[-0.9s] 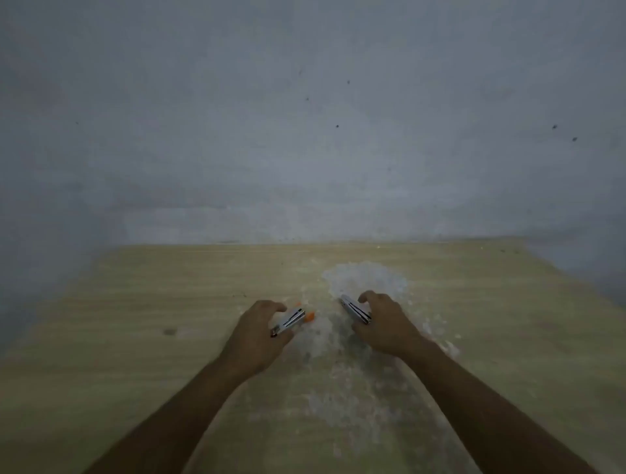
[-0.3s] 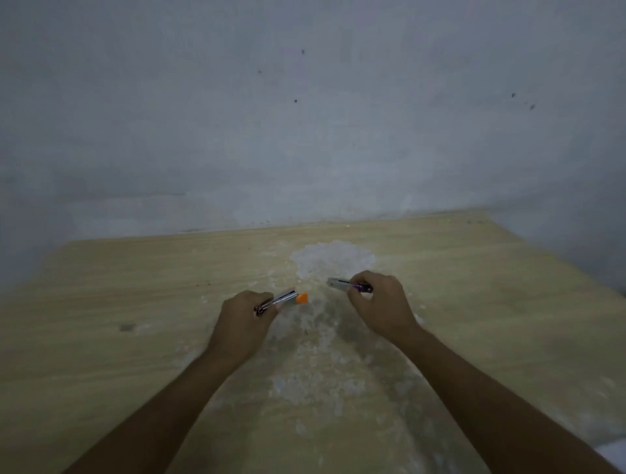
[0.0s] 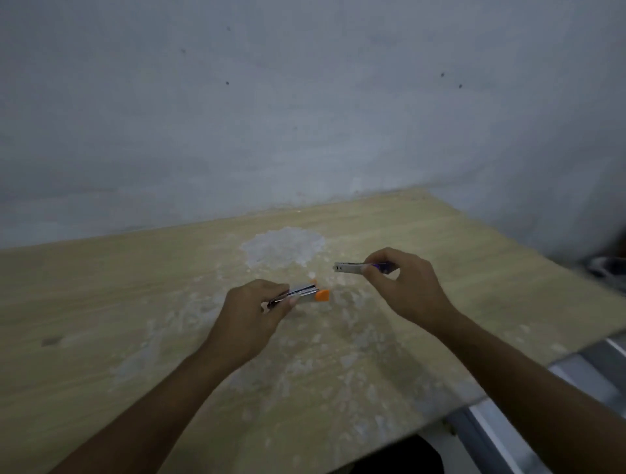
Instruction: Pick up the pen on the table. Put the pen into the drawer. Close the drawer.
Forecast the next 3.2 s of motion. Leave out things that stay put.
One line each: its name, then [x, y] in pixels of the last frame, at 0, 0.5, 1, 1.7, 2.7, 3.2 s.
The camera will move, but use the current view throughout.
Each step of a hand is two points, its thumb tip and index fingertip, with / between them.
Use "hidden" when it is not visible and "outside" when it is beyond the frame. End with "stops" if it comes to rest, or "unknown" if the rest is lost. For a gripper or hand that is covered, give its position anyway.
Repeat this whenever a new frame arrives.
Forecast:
metal stapler with orange tips: [296, 296] [470, 355] [536, 424] [523, 429] [505, 430] [505, 430]
metal stapler with purple tips: [364, 268] [602, 337] [624, 404] [589, 389] outside outside
white desk drawer: [538, 415] [538, 415] [538, 415] [538, 415] [536, 416] [515, 388]
left hand: [294, 298]/[290, 285] [472, 357]/[471, 342] [528, 418]/[524, 423] [505, 430]/[513, 429] [464, 342]/[457, 326] [463, 342]/[457, 326]
right hand: [366, 266]/[366, 267] [590, 331]/[585, 333] [591, 399]/[595, 401] [557, 405]/[563, 402] [602, 446]/[608, 431] [561, 388]/[564, 376]

